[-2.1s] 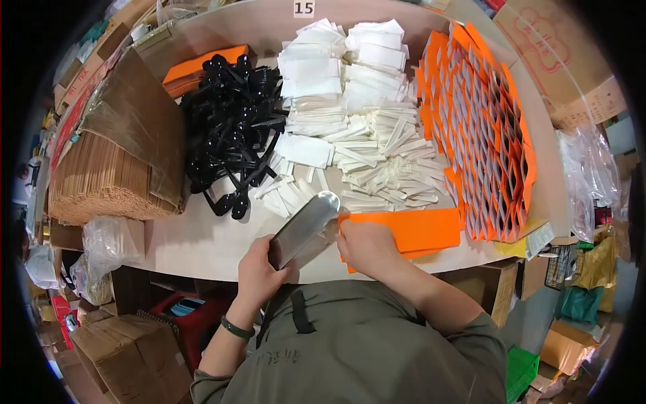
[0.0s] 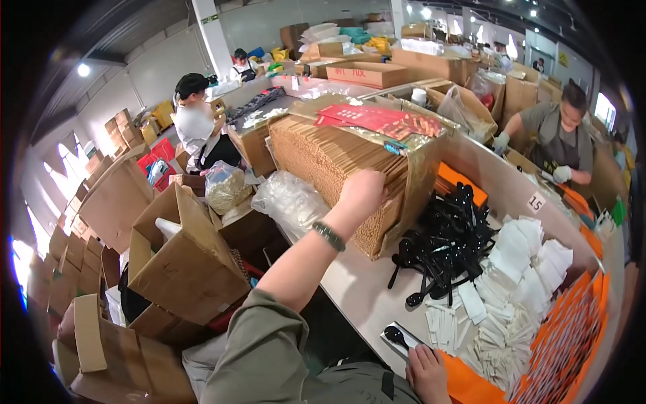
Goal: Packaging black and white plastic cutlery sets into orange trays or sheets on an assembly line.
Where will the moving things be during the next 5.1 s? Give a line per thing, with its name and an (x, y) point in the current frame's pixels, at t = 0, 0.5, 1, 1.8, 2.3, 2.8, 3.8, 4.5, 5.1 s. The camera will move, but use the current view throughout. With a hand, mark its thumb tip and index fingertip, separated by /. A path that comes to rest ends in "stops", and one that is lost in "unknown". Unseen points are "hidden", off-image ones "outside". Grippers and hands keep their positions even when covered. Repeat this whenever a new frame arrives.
metal loading scoop: (400, 340) (400, 340) (400, 341) (468, 323) (465, 327) outside (409, 342) stops
orange cutlery sleeve: (469, 382) (471, 381) (464, 382) (463, 363) (463, 363) (477, 389) (462, 389) stops
wooden chopsticks: hidden (356, 171) (408, 337) hidden hidden hidden hidden hidden hidden
left hand: (384, 197)/(382, 196) (330, 205)/(338, 199) (396, 336)/(396, 325) (398, 320)/(401, 284) (429, 307)/(438, 299) (409, 401)/(432, 386) (335, 344)/(334, 343) (358, 377)/(360, 379) (358, 371)/(355, 373)
right hand: (409, 368)/(413, 355) (416, 373)/(416, 358) (405, 370)/(413, 353) (465, 354)/(477, 359) (502, 350)/(513, 354) (436, 386)/(448, 375) (451, 320)/(455, 318) (483, 313)/(487, 310) (528, 297)/(538, 290)

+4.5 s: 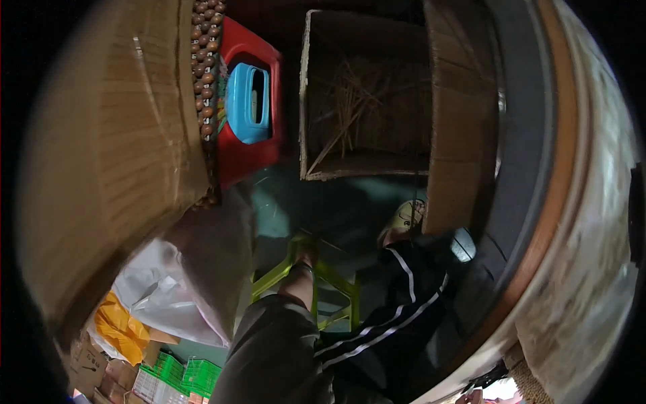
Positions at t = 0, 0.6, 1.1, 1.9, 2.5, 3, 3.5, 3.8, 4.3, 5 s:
black plastic spoon: hidden hidden hidden hidden hidden (466, 378) (460, 371) (461, 400) (417, 403) (408, 395)
wooden chopsticks: hidden (335, 253) (321, 257) outside (509, 377) (484, 389) hidden hidden hidden hidden
left hand: (313, 244)/(312, 244) (314, 227)/(309, 224) (305, 208)/(312, 205) (442, 388)/(446, 381) (506, 358)/(514, 353) (480, 374)/(491, 369) unknown
right hand: (464, 397)/(467, 398) outside outside (468, 373)/(467, 371) (423, 400)/(426, 396) (407, 403)/(411, 401) (448, 374)/(451, 373) (438, 401)/(442, 400) (396, 403)/(401, 403) (388, 403)/(408, 403)

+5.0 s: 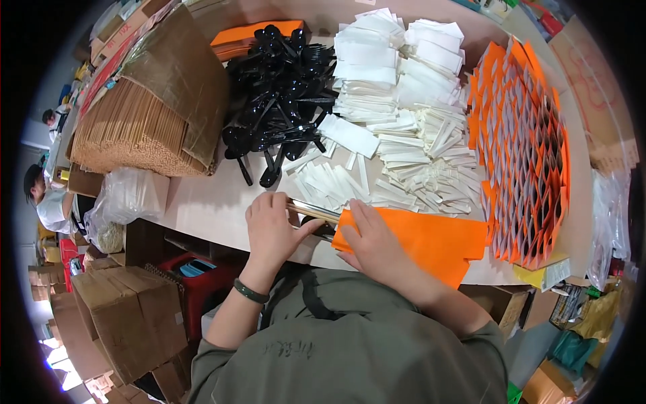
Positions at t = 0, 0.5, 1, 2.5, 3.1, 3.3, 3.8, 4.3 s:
metal loading scoop: (313, 217) (312, 233) (333, 186) (349, 165) (405, 147) (345, 155) (319, 183) (343, 202)
orange cutlery sleeve: (416, 234) (425, 235) (553, 100) hidden hidden hidden hidden hidden
left hand: (315, 223)/(298, 209) (306, 246)/(299, 206) (323, 232)/(317, 214) (335, 215)/(323, 202) (382, 199)/(379, 174) (344, 208)/(338, 190) (322, 233)/(315, 219) (331, 256)/(330, 233)
right hand: (343, 254)/(343, 231) (331, 252)/(327, 239) (568, 122)/(572, 108) (544, 116)/(539, 123) (555, 184)/(557, 187) (562, 175)/(558, 175) (541, 107)/(546, 122) (477, 236)/(476, 221)

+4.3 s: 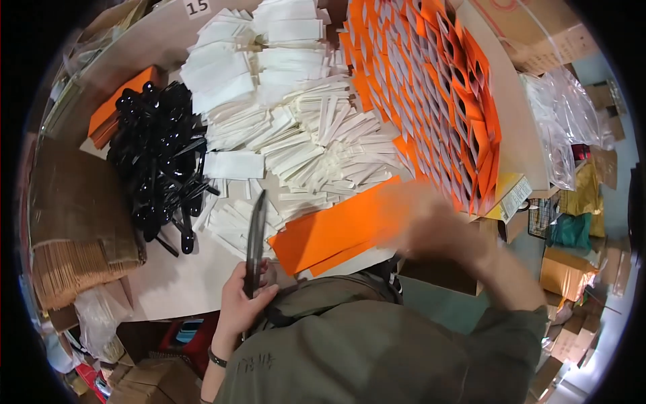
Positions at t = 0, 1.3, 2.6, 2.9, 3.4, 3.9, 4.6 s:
metal loading scoop: (255, 242) (264, 185) hidden (247, 284) stops
orange cutlery sleeve: (333, 230) (352, 234) (333, 252) stops
bunch of white napkins: hidden (278, 84) (284, 73) (281, 77) (229, 124) (239, 187) (234, 211)
white folded napkin: hidden hidden hidden hidden hidden (254, 104) (233, 115)
left hand: (274, 291)/(264, 269) (275, 236)/(258, 228) (264, 261)/(244, 226) (242, 265)/(224, 243) (215, 264)/(193, 245) (255, 209)/(235, 174) (189, 260)/(172, 244)
right hand: (401, 214)/(393, 200) (297, 263)/(322, 259) (301, 92)/(313, 47) (296, 91)/(293, 60) (258, 131)/(248, 85) (309, 145)/(310, 132) (259, 139)/(266, 128)

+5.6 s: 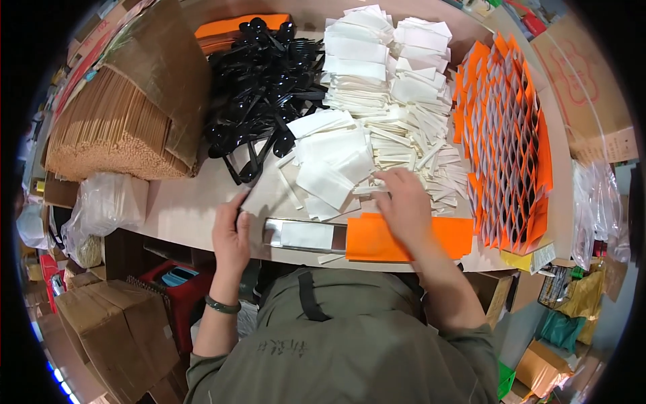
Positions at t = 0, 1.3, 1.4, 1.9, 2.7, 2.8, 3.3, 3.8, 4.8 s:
metal loading scoop: (305, 235) (305, 235) (305, 235) (305, 235) (307, 241) (316, 217) (378, 214) (337, 220) (314, 224)
orange cutlery sleeve: (404, 239) (418, 246) (417, 243) (415, 242) (432, 245) (512, 214) hidden hidden hidden
orange cutlery sleeve: hidden hidden hidden hidden hidden (407, 256) (429, 237) (426, 235) (415, 236)
black plastic spoon: (245, 190) (309, 238) (310, 237) (313, 241) hidden hidden hidden hidden hidden
left hand: (247, 212)/(244, 195) (117, 115)/(117, 104) (105, 121)/(106, 106) (243, 225)/(242, 222) (303, 241)/(304, 221) (306, 239)/(292, 220) (347, 260)/(340, 241) (309, 253)/(297, 224) (298, 235)/(300, 214)
right hand: (379, 191)/(381, 178) (345, 266)/(335, 252) (346, 260)/(336, 248) (353, 259)/(340, 245) (342, 258)/(343, 250) (400, 213)/(401, 201) (388, 262)/(392, 241) (354, 240)/(365, 241) (552, 145)/(564, 137)

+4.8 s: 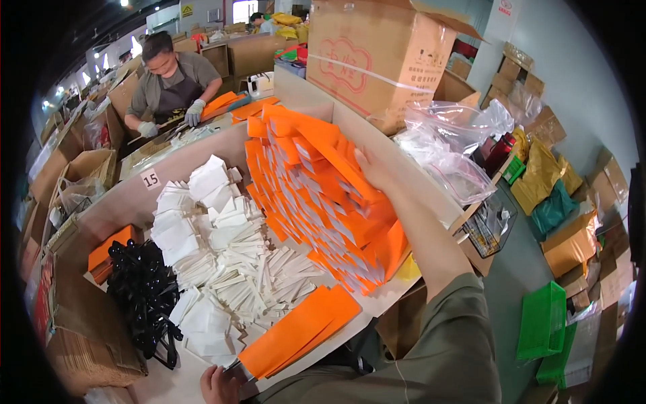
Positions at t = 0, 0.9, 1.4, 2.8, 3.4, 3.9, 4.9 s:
metal loading scoop: (234, 371) hidden hidden (222, 379) stops
orange cutlery sleeve: hidden (319, 153) (375, 171) hidden hidden hidden hidden
black plastic spoon: hidden hidden hidden (171, 347) (174, 341) (177, 350) (217, 379)
left hand: (231, 384)/(219, 371) (342, 238)/(351, 217) (301, 180)/(310, 164) (187, 393)/(179, 385) (180, 353)/(173, 353) (182, 362)/(175, 362) (252, 373)/(243, 360)
right hand: (350, 155)/(359, 132) (332, 140)/(328, 143) (392, 190)/(391, 180) (280, 268)/(277, 267) (248, 309)/(252, 306) (231, 344)/(234, 341) (262, 356)/(252, 350)

